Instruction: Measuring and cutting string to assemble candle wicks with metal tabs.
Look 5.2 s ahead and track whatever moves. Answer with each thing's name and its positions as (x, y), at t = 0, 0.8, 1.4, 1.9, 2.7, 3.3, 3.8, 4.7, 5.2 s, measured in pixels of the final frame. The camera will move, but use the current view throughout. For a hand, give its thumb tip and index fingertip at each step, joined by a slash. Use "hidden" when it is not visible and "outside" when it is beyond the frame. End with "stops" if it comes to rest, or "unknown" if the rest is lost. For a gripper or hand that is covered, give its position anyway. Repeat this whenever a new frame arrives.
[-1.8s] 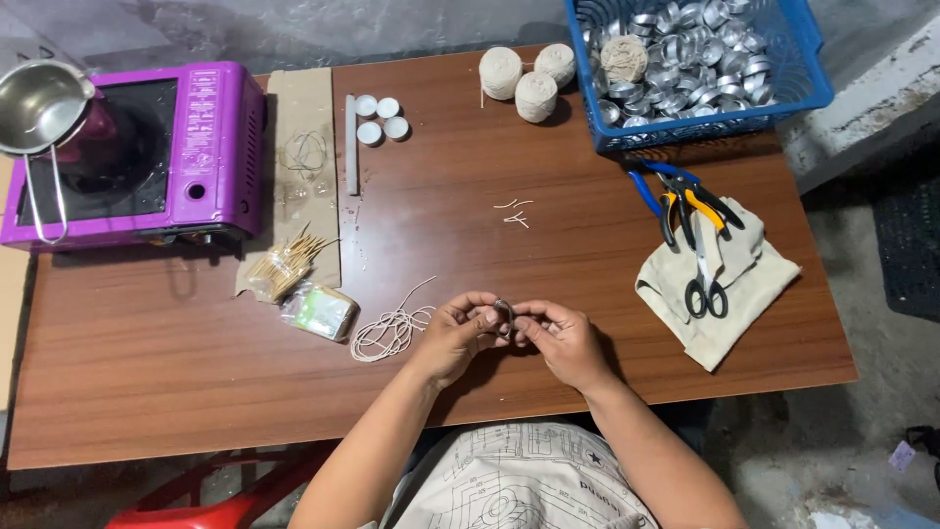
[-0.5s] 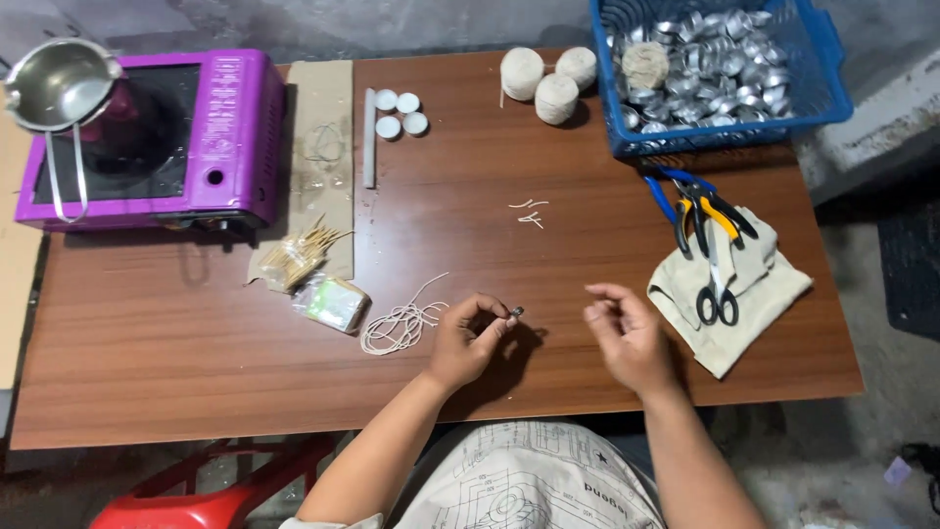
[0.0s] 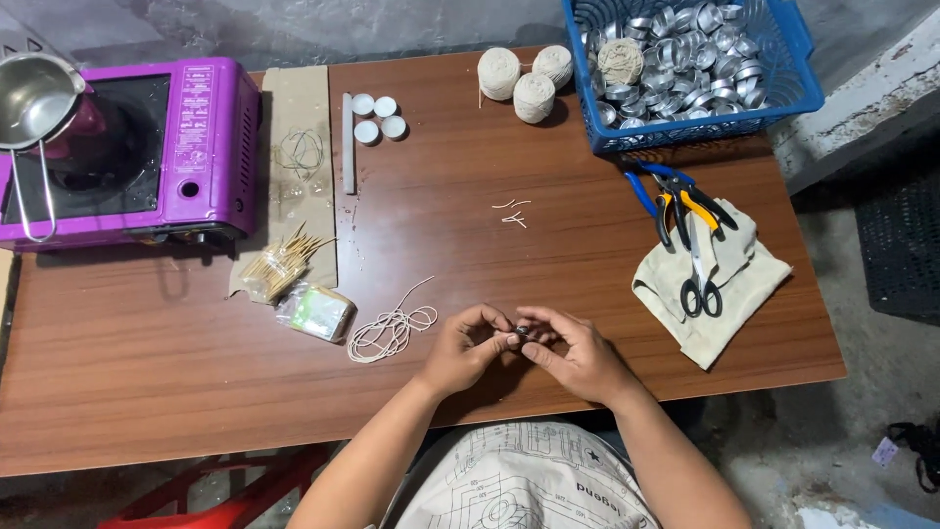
small dark metal ring: (521, 334) (557, 338) (581, 323) stops
pair of wooden toothpicks: hidden hidden hidden hidden hidden hidden (462, 251) (477, 263) (478, 265)
left hand: (518, 338)/(511, 327) (525, 340)/(514, 325) (358, 272)/(352, 242) (300, 248)/(294, 247) (300, 249)/(296, 242) (273, 212)/(264, 201) (464, 253)/(462, 239) (479, 268)/(479, 257) (484, 273)/(483, 265)
right hand: (524, 340)/(517, 315) (558, 314)/(550, 312) (586, 314)/(592, 296) (498, 385)/(498, 373) (497, 387)/(499, 368) (501, 379)/(500, 364) (469, 286)/(469, 277) (478, 278)/(478, 271) (478, 281)/(478, 278)

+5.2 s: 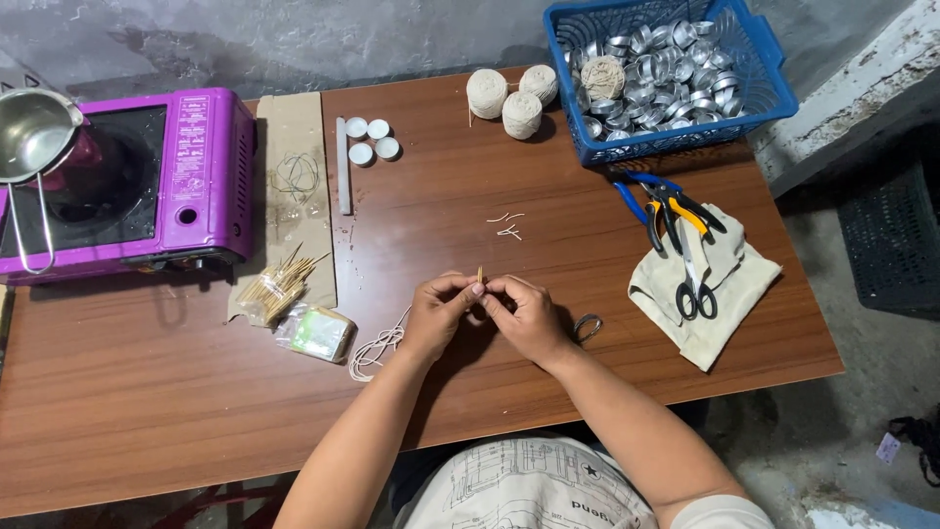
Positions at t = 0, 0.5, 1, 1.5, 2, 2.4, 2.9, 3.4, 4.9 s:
short piece of white wick string: (496, 219) (496, 219) (496, 219) (496, 219) (489, 215) (494, 256) (487, 274) (484, 272) (474, 270)
right hand: (482, 294)/(481, 292) (489, 296)/(487, 294) (485, 297)/(485, 307) (503, 244)/(498, 236) (499, 215)/(505, 214) (499, 259)/(494, 256) (490, 266)/(484, 267) (490, 266)/(482, 257) (479, 277)/(476, 270)

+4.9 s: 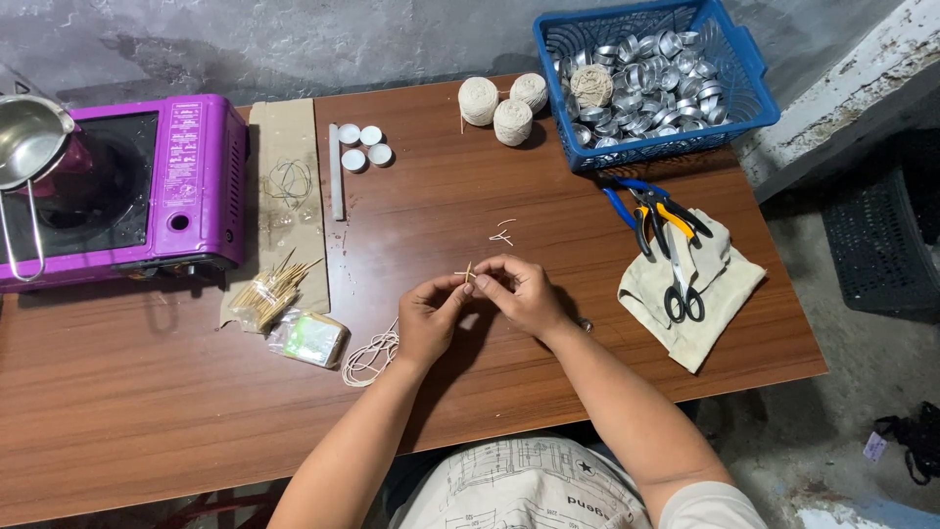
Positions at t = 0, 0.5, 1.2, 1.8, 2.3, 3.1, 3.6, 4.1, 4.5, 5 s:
pair of wooden toothpicks: (468, 276) (468, 278) (467, 278) (467, 278) (478, 286) (476, 289) (475, 288) (482, 288) stops
short piece of white wick string: (468, 273) (472, 273) (468, 275) (468, 282) (479, 296) (480, 292) (478, 291) (484, 295) stops
left hand: (469, 285)/(465, 276) (470, 289)/(455, 264) (469, 287)/(471, 276) (466, 283)/(465, 275) (479, 295)/(482, 288) (475, 291)/(469, 288) (479, 292)/(482, 290) (479, 297)/(483, 297) stops
right hand: (473, 280)/(470, 273) (474, 277)/(474, 274) (473, 278)/(470, 281) (474, 282)/(472, 287) (476, 283)/(462, 287) (474, 277)/(468, 284) (470, 278)/(464, 284) (625, 287)/(614, 267) (605, 330)/(604, 322) (569, 348)/(544, 327)

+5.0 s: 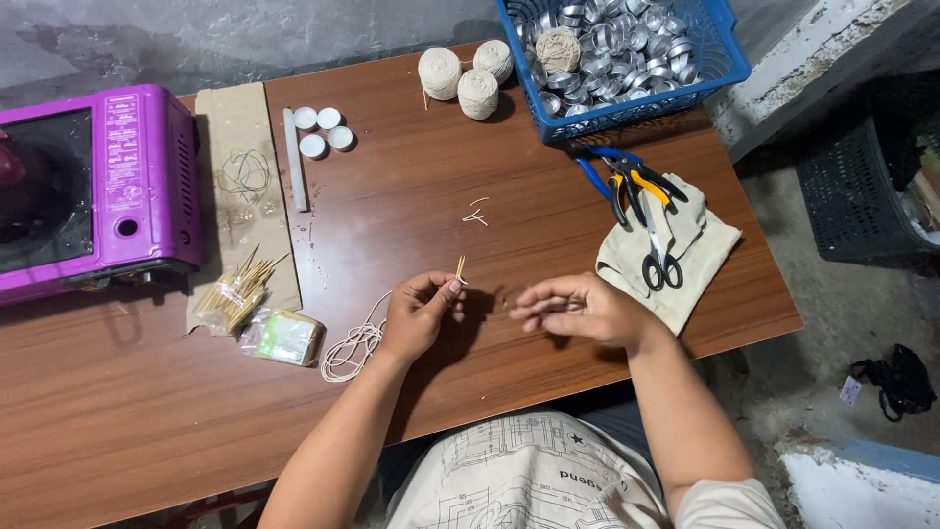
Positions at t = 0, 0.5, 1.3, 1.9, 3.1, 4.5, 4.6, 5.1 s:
pair of wooden toothpicks: (460, 272) (475, 283) (483, 300) (486, 305) (488, 296) (481, 300) (481, 300) (487, 310)
short piece of white wick string: (461, 279) (473, 294) (486, 304) (485, 311) (486, 306) (480, 304) (480, 305) (487, 315)
left hand: (459, 284)/(463, 283) (469, 294)/(473, 294) (483, 305)/(484, 304) (482, 312)/(484, 313) (481, 305)/(489, 289) (477, 305)/(485, 295) (477, 305)/(485, 294) (483, 315)/(491, 308)
right hand: (546, 325)/(520, 306) (494, 284)/(488, 280) (490, 298)/(476, 286) (493, 312)/(481, 301) (494, 291)/(491, 298) (487, 298)/(484, 293) (487, 298)/(486, 294) (491, 307)/(495, 303)

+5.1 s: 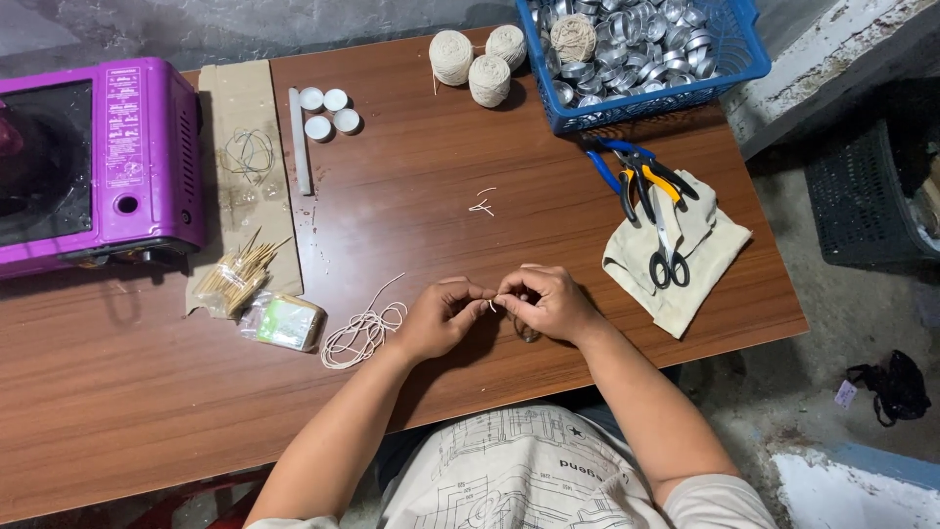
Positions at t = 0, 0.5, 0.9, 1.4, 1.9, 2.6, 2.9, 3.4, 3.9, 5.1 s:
pair of wooden toothpicks: (492, 300) (491, 298) (497, 288) (495, 293) (497, 289) (495, 285) (493, 287) (491, 282) (488, 280) (484, 279)
short piece of white wick string: (492, 306) (493, 304) (495, 296) (497, 298) (494, 298) (492, 293) (490, 292) (488, 289) stops
black-handled scissors: (665, 248) (665, 248) (665, 248) (665, 248) (665, 248) (665, 248) (665, 248) (665, 248) (666, 244) (575, 294)
left hand: (488, 305)/(496, 298) (487, 300)/(497, 292) (487, 297)/(495, 284) (490, 298)/(495, 290) (486, 297)/(489, 286) (487, 292)/(494, 284) (486, 292)/(492, 285) (483, 288)/(488, 283) (480, 286)/(486, 279) (475, 286)/(480, 278)
right hand: (497, 297)/(501, 294) (500, 299)/(501, 293) (500, 292)/(497, 284) (500, 291)/(496, 286) (499, 294)/(496, 278) (501, 288)/(494, 271) (501, 292)/(493, 283) (508, 286)/(502, 272) (664, 265)/(676, 238) (568, 326)/(555, 296)

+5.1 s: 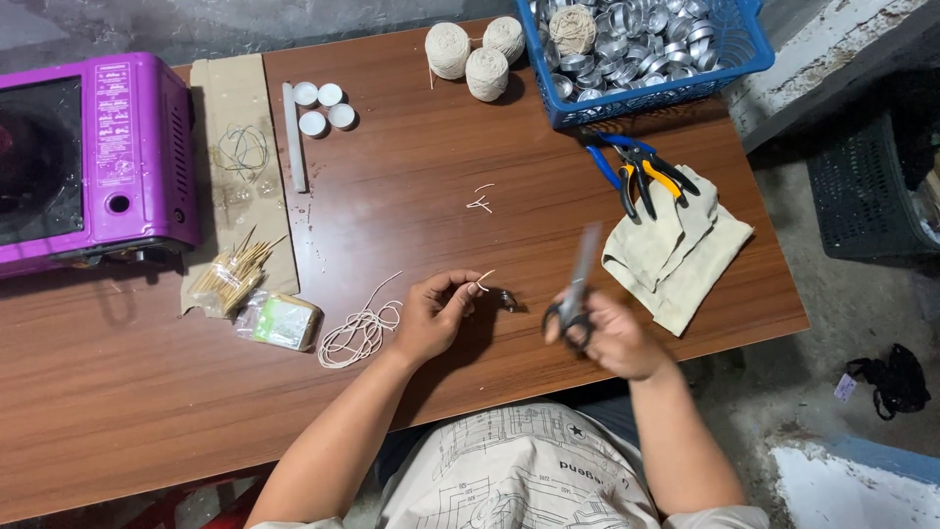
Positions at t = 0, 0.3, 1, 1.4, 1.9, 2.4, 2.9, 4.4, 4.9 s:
pair of wooden toothpicks: (483, 279) (471, 272) (473, 270) (472, 270) (473, 271) (465, 268) (471, 270) (471, 270) (479, 272)
black-handled scissors: (576, 295) (524, 332) (509, 328) (508, 327) (508, 325) (529, 325) (508, 324) (557, 274) (555, 270)
right hand: (568, 327)/(555, 296) (529, 367)/(511, 342) (514, 353)/(503, 347) (514, 351)/(502, 345) (514, 352)/(502, 344) (534, 353)/(521, 342) (512, 351)/(502, 342) (571, 300)/(568, 280) (480, 287)/(479, 274)

